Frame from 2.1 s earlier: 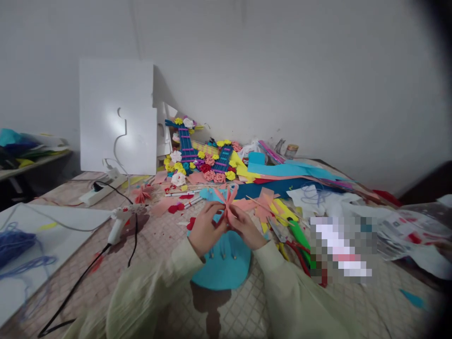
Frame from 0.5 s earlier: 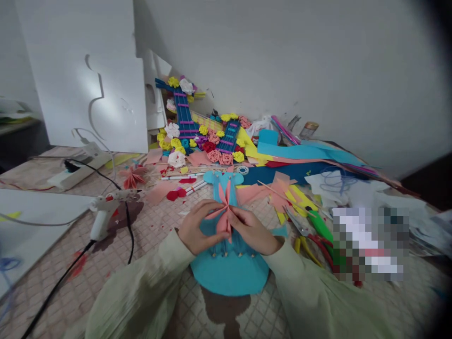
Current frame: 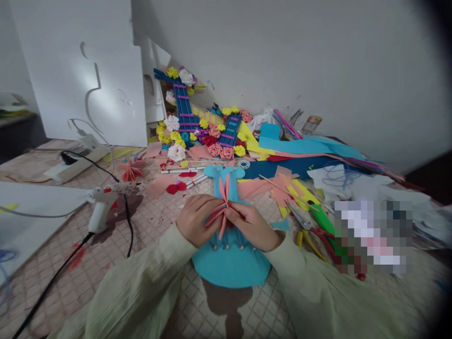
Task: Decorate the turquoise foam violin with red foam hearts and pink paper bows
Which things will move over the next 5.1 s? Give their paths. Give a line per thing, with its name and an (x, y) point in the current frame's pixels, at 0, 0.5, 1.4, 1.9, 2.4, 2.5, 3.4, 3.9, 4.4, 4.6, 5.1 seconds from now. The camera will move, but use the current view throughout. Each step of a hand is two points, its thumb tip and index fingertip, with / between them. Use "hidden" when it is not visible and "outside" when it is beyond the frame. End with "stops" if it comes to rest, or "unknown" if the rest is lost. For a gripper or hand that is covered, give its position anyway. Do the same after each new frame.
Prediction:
pink folded paper flower bow: (224, 206) (228, 213) (227, 215) (228, 216) (228, 218) (228, 218) (226, 215) (225, 209) (223, 217) (228, 226) (246, 210)
left hand: (221, 216)/(226, 205) (220, 216)/(229, 211) (226, 217)/(228, 214) (226, 218)/(228, 215) (225, 219)/(228, 219) (225, 219)/(228, 219) (222, 214)/(226, 213) (222, 211)/(221, 206) (222, 210)/(222, 202) (226, 220)/(227, 207) (181, 179)/(194, 180)
right hand: (226, 211)/(216, 207) (232, 216)/(230, 193) (231, 216)/(225, 213) (232, 214)/(224, 214) (231, 217)/(225, 216) (231, 217)/(225, 217) (233, 215)/(223, 212) (236, 213)/(226, 208) (245, 206)/(233, 209) (242, 212)/(232, 208) (258, 200)/(256, 202)

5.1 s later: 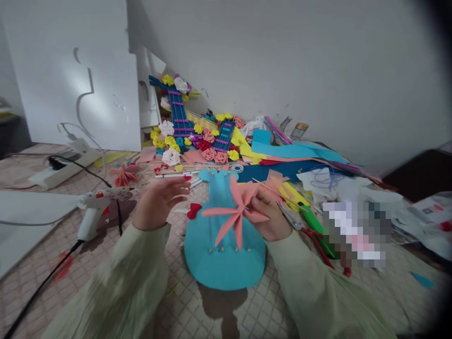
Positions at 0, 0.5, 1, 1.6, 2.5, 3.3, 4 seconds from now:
pink folded paper flower bow: (239, 212) (219, 236) (220, 232) (216, 238) (221, 242) (223, 248) (227, 255)
long wooden skewer: (267, 186) (267, 186) (267, 186) (267, 186) (267, 186) (269, 193) (312, 164)
left hand: (176, 183)/(188, 184) (213, 226)/(221, 221) (220, 238)/(218, 234) (221, 250)/(226, 236) (224, 229)/(218, 229) (229, 233)/(220, 230) (230, 238)/(225, 235)
right hand: (250, 201)/(248, 204) (224, 226)/(225, 223) (235, 232)/(232, 229) (227, 244)/(233, 242) (226, 222)/(226, 225) (285, 198)/(284, 199) (317, 178)/(314, 179)

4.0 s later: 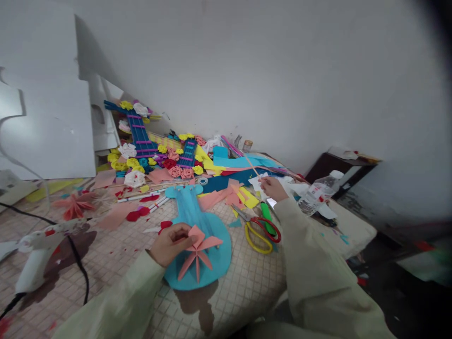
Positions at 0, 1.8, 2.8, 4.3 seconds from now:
pink folded paper flower bow: (198, 252) (205, 258) (190, 240) (194, 234)
short wooden stick: hidden hidden (205, 192) (207, 227)
long wooden skewer: (255, 171) hidden (223, 191) (223, 191)
left hand: (198, 238)/(195, 238) (204, 252)/(204, 250) (191, 226)/(188, 227) (197, 234)/(194, 232)
right hand: (258, 181)/(258, 182) (149, 186)/(148, 182) (207, 194)/(201, 198) (199, 233)/(204, 231)

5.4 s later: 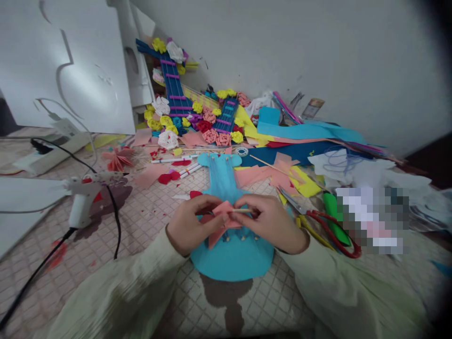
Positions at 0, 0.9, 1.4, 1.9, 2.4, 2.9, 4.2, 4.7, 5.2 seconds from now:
pink folded paper flower bow: (223, 221) (224, 225) (224, 225) (224, 225) (224, 227) (226, 227) (223, 236) stops
short wooden stick: (239, 211) (227, 208) (223, 207) (220, 207) (220, 206) (225, 210) stops
left hand: (228, 216)/(226, 215) (224, 211)/(228, 208) (224, 211)/(227, 210) (223, 211)/(228, 210) (223, 211)/(228, 208) (227, 216)/(231, 216) (227, 219)/(228, 222) stops
right hand: (231, 214)/(236, 217) (237, 208)/(230, 202) (242, 209)/(225, 204) (241, 211)/(222, 209) (243, 211)/(225, 209) (232, 214)/(232, 209) (233, 211)/(234, 213) (235, 212)/(230, 211) (236, 214)/(228, 211)

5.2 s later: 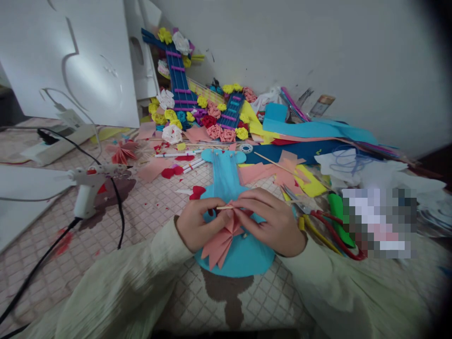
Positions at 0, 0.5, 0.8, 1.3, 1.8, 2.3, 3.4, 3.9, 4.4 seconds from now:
pink folded paper flower bow: (225, 233) (224, 232) (224, 232) (226, 233) (229, 237) (228, 234) (213, 216) stops
short wooden stick: (226, 207) (224, 206) (226, 208) (227, 209) (228, 207) (229, 208) (214, 193) stops
left hand: (232, 211)/(230, 221) (230, 208)/(228, 220) (231, 211)/(229, 219) (232, 215)/(231, 218) (233, 216)/(233, 221) (233, 210)/(231, 221) (222, 206)/(214, 204) (220, 215)/(221, 203) (224, 210)/(221, 202)
right hand: (239, 210)/(231, 207) (239, 210)/(230, 207) (238, 210)/(233, 209) (238, 211)/(234, 210) (239, 209)/(234, 208) (242, 209)/(237, 209) (220, 195)/(221, 198) (223, 199)/(221, 198) (224, 200)/(226, 202)

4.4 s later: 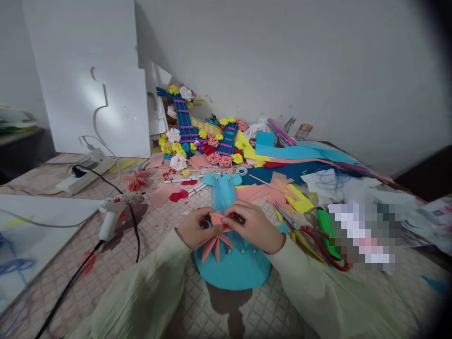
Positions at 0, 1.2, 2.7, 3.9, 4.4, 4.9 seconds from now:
left hand: (224, 228)/(222, 221) (222, 219)/(222, 224) (228, 225)/(225, 224) (221, 219)/(222, 221) stops

